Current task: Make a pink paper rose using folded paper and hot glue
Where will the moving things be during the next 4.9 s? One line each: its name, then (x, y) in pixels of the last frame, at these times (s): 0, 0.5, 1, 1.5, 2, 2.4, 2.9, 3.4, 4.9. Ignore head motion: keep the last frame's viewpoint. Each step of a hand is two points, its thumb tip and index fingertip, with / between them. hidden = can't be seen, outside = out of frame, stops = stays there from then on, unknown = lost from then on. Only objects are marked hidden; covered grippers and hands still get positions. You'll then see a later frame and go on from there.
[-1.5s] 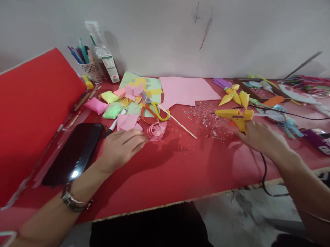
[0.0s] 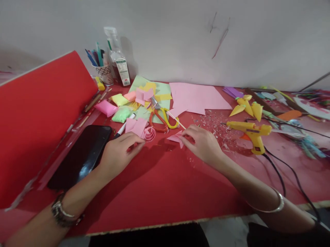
pink paper rose spiral: (149, 134) (149, 135) (151, 137) (159, 145) (158, 145) (159, 145) (159, 146) (159, 153) (167, 153)
curled pink paper petal cluster: (177, 138) (181, 132) (182, 132) (180, 142) (176, 148) (176, 150) (178, 150) (176, 154) (174, 152)
left hand: (143, 142)/(143, 146) (144, 142)/(143, 146) (143, 143)/(144, 148) (150, 151)/(148, 156) (151, 153)/(149, 156) (151, 152)/(148, 156) (151, 152)/(149, 158) (157, 157)/(155, 161) (160, 158)/(159, 157)
right hand: (182, 137)/(182, 140) (185, 137)/(188, 144) (186, 138)/(184, 140) (186, 140)/(181, 143) (186, 144)/(183, 146) (181, 143)/(180, 144) (185, 143)/(184, 145) (183, 148)/(184, 149) (179, 151)/(179, 151)

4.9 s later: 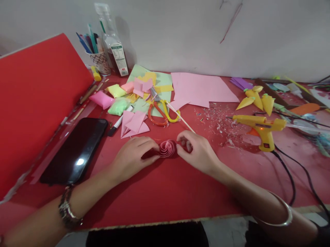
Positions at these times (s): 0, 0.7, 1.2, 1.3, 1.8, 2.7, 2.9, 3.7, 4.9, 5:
pink paper rose spiral: (166, 148) (166, 148) (166, 150) (167, 150) (167, 151) (167, 155) (167, 155) (167, 158) (167, 153) (167, 153)
curled pink paper petal cluster: (172, 148) (170, 149) (170, 152) (170, 152) (171, 155) (170, 159) (170, 160) (170, 162) hidden hidden
left hand: (159, 153)/(157, 152) (158, 152)/(159, 153) (159, 150)/(159, 154) (159, 150)/(160, 154) (158, 152)/(160, 153) (155, 150)/(158, 152) (156, 151)/(159, 153) (164, 159)/(162, 157) (164, 155)/(160, 155) (163, 155)/(161, 154)
right hand: (179, 146)/(179, 146) (175, 147)/(173, 149) (174, 149)/(169, 148) (174, 149)/(169, 148) (175, 151)/(169, 150) (176, 155)/(170, 155) (175, 155)/(171, 154) (172, 156)/(170, 155) (172, 153)/(173, 153) (172, 153)/(173, 153)

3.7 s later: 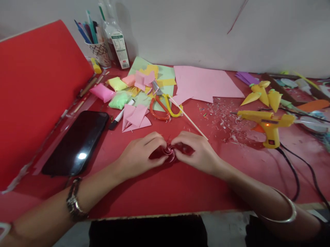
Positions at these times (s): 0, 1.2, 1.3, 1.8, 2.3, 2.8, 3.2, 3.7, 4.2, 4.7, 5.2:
pink paper rose spiral: (169, 152) (169, 147) (169, 147) (169, 146) (169, 146) (169, 147) (168, 148) (171, 150) (171, 149) (168, 151) (168, 151)
left hand: (166, 153)/(164, 151) (166, 149)/(162, 149) (165, 149)/(163, 149) (167, 151)/(165, 153) (165, 150)/(164, 153) (164, 148)/(162, 151) (167, 149)/(164, 145) (166, 150)/(169, 146) (167, 151)/(169, 148) (167, 149)/(166, 150) (165, 148)/(166, 151)
right hand: (175, 150)/(172, 149) (174, 148)/(175, 148) (174, 147)/(175, 148) (176, 147)/(176, 148) (178, 147)/(178, 149) (178, 146)/(178, 149) (178, 147)/(177, 149) (178, 148)/(177, 150) (177, 149)/(176, 152) (174, 153)/(174, 156) (174, 154)/(174, 157)

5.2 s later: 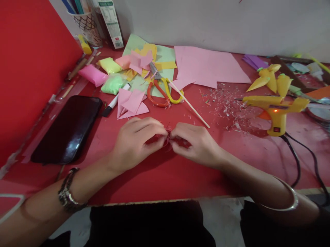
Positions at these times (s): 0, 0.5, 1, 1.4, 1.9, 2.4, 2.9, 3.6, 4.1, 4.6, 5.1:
left hand: (164, 135)/(165, 138) (165, 134)/(167, 134) (167, 144)/(167, 134) (167, 147)/(168, 130) (160, 136)/(166, 125) (159, 143)/(163, 120) (164, 152)/(173, 130) (160, 140)/(169, 129) (161, 140)/(168, 133) (161, 139)/(163, 144) (160, 137)/(164, 142)
right hand: (174, 142)/(173, 145) (174, 142)/(174, 145) (179, 133)/(177, 135) (179, 134)/(174, 138) (181, 132)/(177, 135) (173, 145)/(164, 126) (168, 146)/(168, 138) (172, 147)/(165, 137) (170, 146)/(166, 139) stops

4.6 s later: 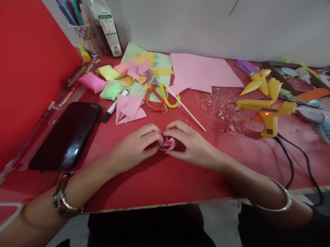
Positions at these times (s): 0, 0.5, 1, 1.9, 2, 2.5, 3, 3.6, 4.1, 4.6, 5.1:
pink paper rose spiral: (168, 143) (169, 143) (189, 119) (178, 137) (173, 136) (165, 147) (165, 148) (168, 148) (170, 144) (176, 135) (176, 131)
left hand: (159, 144)/(161, 148) (157, 141)/(162, 146) (153, 139)/(159, 143) (154, 141)/(159, 140) (157, 142)/(158, 129) (166, 149)/(165, 132) (165, 146)/(165, 134) (168, 146)/(168, 137) (137, 112)/(136, 105) (135, 109)/(130, 100) (130, 107)/(135, 105)
right hand: (166, 150)/(162, 143) (167, 151)/(163, 144) (194, 120)/(186, 117) (176, 148)/(171, 134) (170, 147)/(168, 135) (164, 154)/(159, 151) (161, 157)/(159, 152) (163, 157)/(158, 152) (167, 149)/(165, 149) (172, 141)/(169, 136) (174, 138)/(169, 132)

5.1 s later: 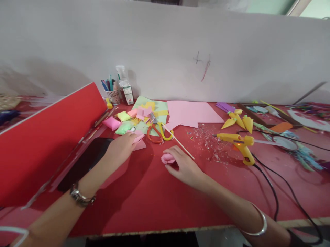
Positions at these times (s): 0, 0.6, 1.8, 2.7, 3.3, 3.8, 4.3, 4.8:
yellow hot glue gun: (239, 142) (239, 142) (239, 142) (239, 141) (221, 125) (184, 144) (183, 148) (183, 147)
pink paper rose spiral: (168, 158) (161, 157) hidden (158, 157) (158, 157) (158, 157) (158, 157) hidden
folded pink paper cone: (138, 139) (154, 155) (155, 159) (143, 150) (141, 150) (144, 162) stops
left hand: (136, 140)/(140, 139) (159, 154)/(163, 154) (164, 165)/(158, 170) (147, 153)/(143, 164) (140, 154)/(140, 151) (141, 169)/(141, 157) (142, 172)/(141, 159) (144, 169)/(141, 158)
right hand: (167, 165)/(163, 159) (167, 162)/(165, 145) (162, 178)/(161, 178) (237, 152)/(244, 152) (200, 141)/(216, 134) (176, 155)/(187, 149) (182, 157)/(183, 146) (185, 156)/(185, 150)

